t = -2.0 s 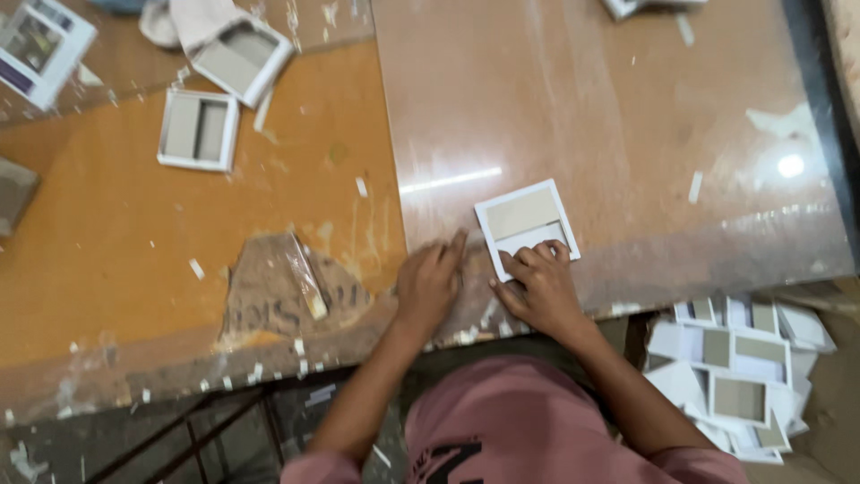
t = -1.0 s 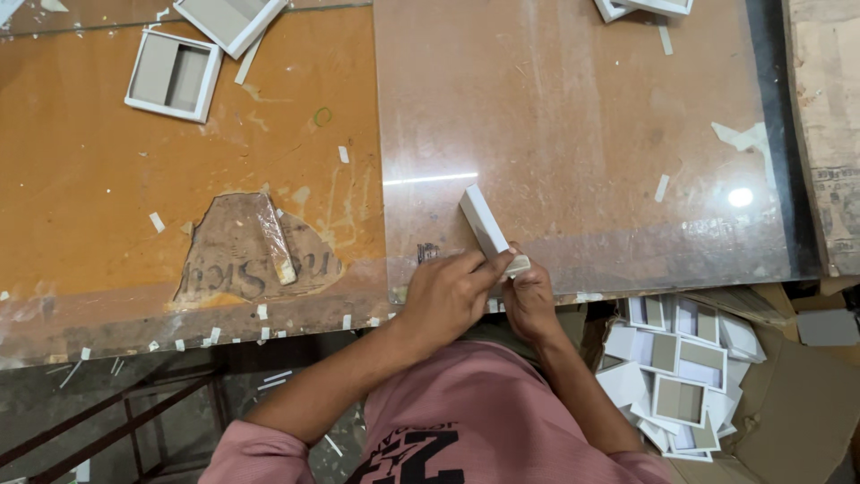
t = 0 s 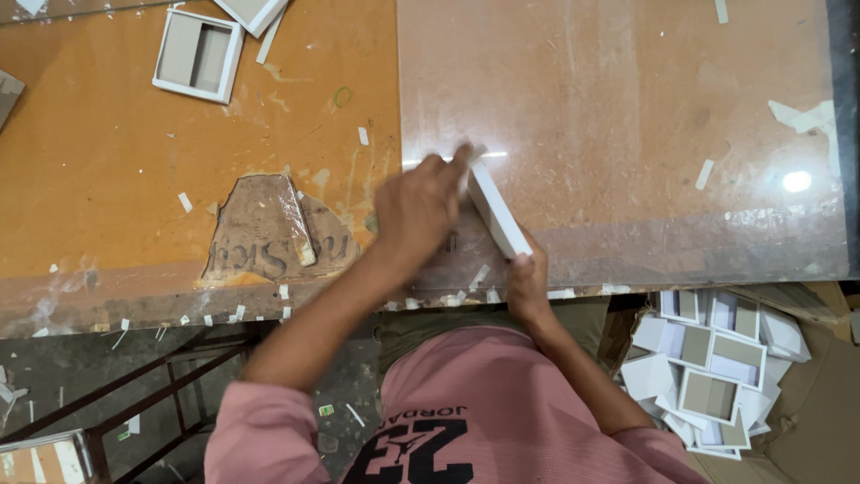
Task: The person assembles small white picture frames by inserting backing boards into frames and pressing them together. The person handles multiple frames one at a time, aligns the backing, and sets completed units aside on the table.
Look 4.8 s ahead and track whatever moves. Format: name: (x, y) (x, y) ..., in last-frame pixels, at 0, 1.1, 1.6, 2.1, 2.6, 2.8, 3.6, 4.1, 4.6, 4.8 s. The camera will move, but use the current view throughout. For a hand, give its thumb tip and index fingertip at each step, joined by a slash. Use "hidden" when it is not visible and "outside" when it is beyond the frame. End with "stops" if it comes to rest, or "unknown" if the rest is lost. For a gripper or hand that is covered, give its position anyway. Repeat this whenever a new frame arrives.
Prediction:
small white square frame box: (499, 211) (485, 241) (496, 220) (486, 234) (486, 231) (491, 227) (503, 209) (494, 214) (470, 220) (473, 219)
flat translucent smoothing tool: (466, 163) (467, 207) (490, 242) (452, 148) (514, 275) (447, 158) (416, 193) (393, 211) (448, 147) (401, 177)
left hand: (443, 182)/(461, 146) (475, 202)/(458, 220) (483, 248)/(490, 225) (460, 169)/(462, 148) (499, 277)/(515, 261) (441, 171)/(441, 169) (444, 195)/(458, 184) (434, 227)/(447, 217) (480, 182)/(499, 176) (433, 212)/(444, 204)
right hand: (521, 265)/(502, 221) (481, 295)/(478, 240) (484, 266)/(482, 239) (508, 279)/(492, 243) (500, 279)/(489, 245) (482, 286)/(485, 241) (479, 269)/(489, 245) (489, 264)/(488, 249) (507, 263)/(493, 250) (507, 263)/(493, 250)

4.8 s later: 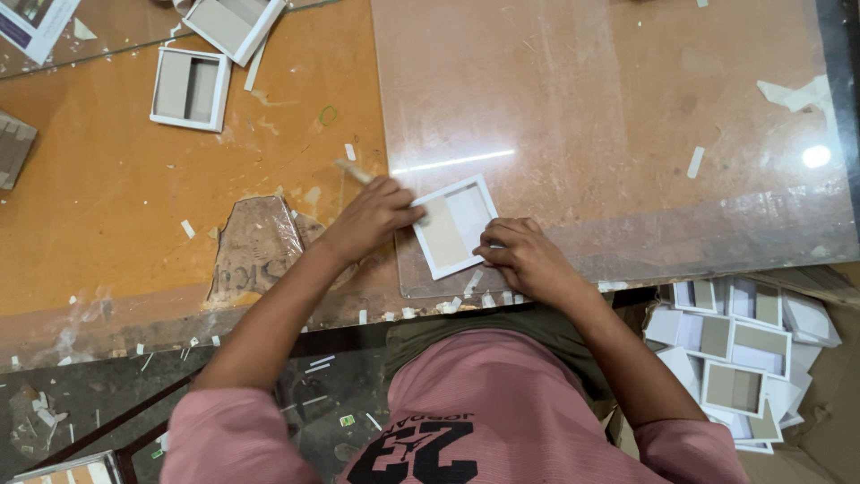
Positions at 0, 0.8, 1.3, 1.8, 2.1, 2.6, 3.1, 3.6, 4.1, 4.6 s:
small white square frame box: (456, 226) (440, 219) (457, 210) (473, 216) (475, 212) (474, 218) (476, 226) (473, 216) (733, 352) (718, 360)
flat translucent smoothing tool: (380, 191) (364, 216) (351, 237) (404, 214) (418, 223) (426, 214) (460, 203) (426, 253) (389, 264) (393, 261)
left hand: (415, 223)/(425, 213) (468, 269)/(481, 253) (357, 251)/(352, 220) (428, 208)/(431, 188) (446, 220)/(442, 199) (438, 221)/(444, 206) (503, 205)/(506, 194) (456, 281)/(469, 274) (408, 282)/(425, 260) (413, 270)/(419, 251)
right hand: (494, 266)/(478, 255) (485, 246)/(494, 212) (499, 215)/(483, 220) (457, 278)/(493, 206) (458, 276)/(497, 206) (457, 271)/(495, 210) (456, 273)/(517, 207) (457, 280)/(503, 215) (674, 336)/(785, 321) (578, 26)/(592, 25)

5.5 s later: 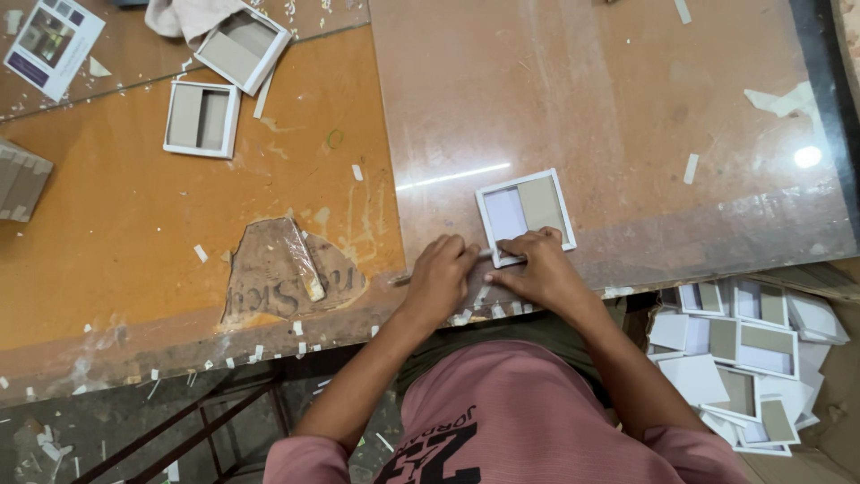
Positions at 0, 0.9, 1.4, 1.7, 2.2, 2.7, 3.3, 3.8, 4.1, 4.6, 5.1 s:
small white square frame box: (525, 216) (525, 234) (503, 252) (503, 251) (510, 256) (528, 264) (498, 247) (481, 251) (473, 260) (454, 252) (452, 260)
flat translucent smoothing tool: (442, 266) (439, 271) (440, 226) (453, 204) (418, 271) (490, 205) (474, 227) (394, 248) (423, 236) (403, 246) (400, 254)
left hand: (475, 270)/(480, 254) (455, 282)/(475, 266) (461, 222)/(475, 208) (477, 218)/(490, 205) (428, 283)/(452, 266) (496, 216)/(492, 208) (474, 240)/(483, 218) (424, 215)/(409, 213) (455, 228)/(439, 219) (436, 229)/(428, 218) (441, 228)/(427, 220)
right hand: (490, 279)/(501, 247) (515, 283)/(513, 273) (494, 302)/(508, 248) (489, 299)/(512, 265) (497, 305)/(518, 275) (492, 310)/(560, 236) (491, 303)/(552, 232) (508, 226)/(520, 208) (494, 215)/(507, 215) (497, 235)/(507, 225) (459, 204)/(461, 197)

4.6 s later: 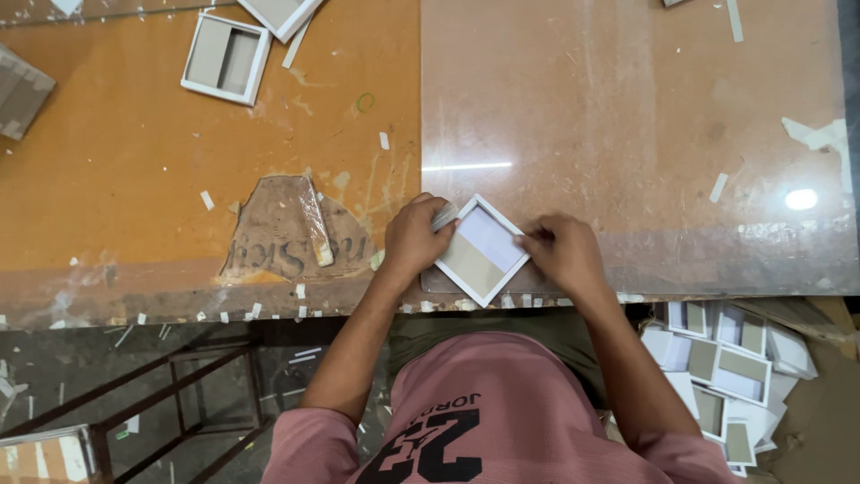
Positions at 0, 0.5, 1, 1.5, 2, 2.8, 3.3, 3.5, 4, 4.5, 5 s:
small white square frame box: (478, 250) (484, 258) (464, 247) (440, 215) (446, 224) (432, 267) (427, 258) (446, 237) (432, 250) (443, 251) (457, 266)
flat translucent smoothing tool: (418, 237) (414, 244) (421, 230) (431, 212) (432, 210) (380, 238) (327, 232) (408, 268) (457, 282) (422, 254) (425, 242)
left hand: (454, 224)/(447, 211) (460, 224)/(447, 213) (461, 221)/(462, 216) (471, 212)/(473, 202) (478, 212)/(471, 208) (372, 256)/(370, 228) (332, 253)/(329, 221) (402, 284)/(411, 256) (447, 296)/(457, 266) (425, 264)/(429, 245) (427, 259)/(431, 232)
right hand: (516, 239)/(527, 231) (481, 202)/(483, 196) (484, 204)/(489, 199) (494, 216)/(497, 210) (490, 248)/(504, 215) (454, 302)/(437, 266) (458, 287)/(445, 268) (461, 298)/(452, 262) (482, 277)/(452, 258) (460, 303)/(454, 242) (444, 311)/(444, 235)

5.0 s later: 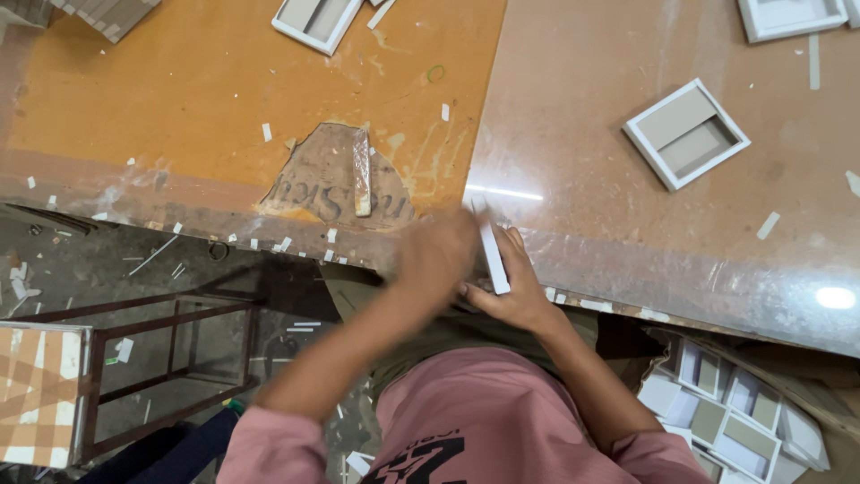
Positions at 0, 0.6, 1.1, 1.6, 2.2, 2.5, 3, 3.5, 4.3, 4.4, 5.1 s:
small white square frame box: (490, 250) (474, 221) (514, 211) (512, 205) (739, 435) hidden hidden hidden hidden hidden hidden
small white frame box with grey interior: (687, 134) (687, 134) (687, 134) (687, 134) (687, 134) (687, 134) (568, 216) (519, 213) (512, 233) (511, 235) (501, 245)
flat translucent smoothing tool: (473, 212) (466, 248) (469, 185) (489, 241) (416, 252) (410, 256) (414, 245) (463, 201) (474, 202) (477, 202) (469, 241)
left hand: (471, 229)/(481, 204) (487, 244)/(497, 216) (463, 190)/(474, 180) (532, 261)/(544, 250) (441, 250)/(453, 234) (441, 251)/(442, 233) (450, 240)/(442, 225) (461, 216)/(463, 187) (455, 213)/(470, 194) (461, 204)/(477, 187) (467, 257)/(483, 234)
right hand: (467, 290)/(485, 218) (486, 260)/(484, 247) (524, 250)/(605, 194) (514, 239)/(587, 190) (690, 465)/outside (665, 321)/(728, 307) (533, 265)/(542, 243) (508, 276)/(518, 230) (495, 271)/(513, 224) (496, 270)/(514, 225) (496, 282)/(513, 240)

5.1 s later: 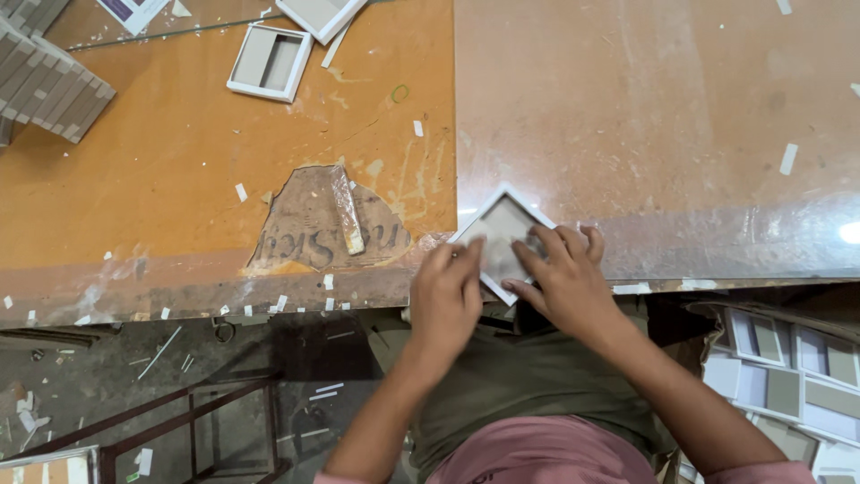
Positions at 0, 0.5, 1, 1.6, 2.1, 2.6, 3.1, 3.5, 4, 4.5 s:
small white frame box with grey interior: (504, 245) (481, 258) (473, 271) (500, 236) (509, 234) (510, 231) (538, 227) (548, 236) (519, 253) (515, 209)
flat translucent smoothing tool: (470, 249) (495, 206) (461, 207) (459, 205) (463, 242) (471, 227) (462, 247) (552, 236) (496, 181) (535, 262)
left hand: (472, 266)/(482, 238) (490, 238)/(482, 201) (456, 227)/(452, 197) (450, 207)/(451, 189) (447, 248)/(463, 235) (452, 239)/(469, 223) (455, 263)/(455, 234) (521, 257)/(549, 235) (487, 214)/(503, 192) (529, 263)/(536, 231)
right hand: (510, 284)/(516, 238) (506, 292)/(552, 235) (508, 282)/(537, 242) (463, 275)/(484, 222) (476, 291)/(487, 226) (478, 292)/(491, 225) (534, 283)/(530, 228) (566, 280)/(543, 230) (520, 311)/(518, 267) (574, 256)/(533, 245)

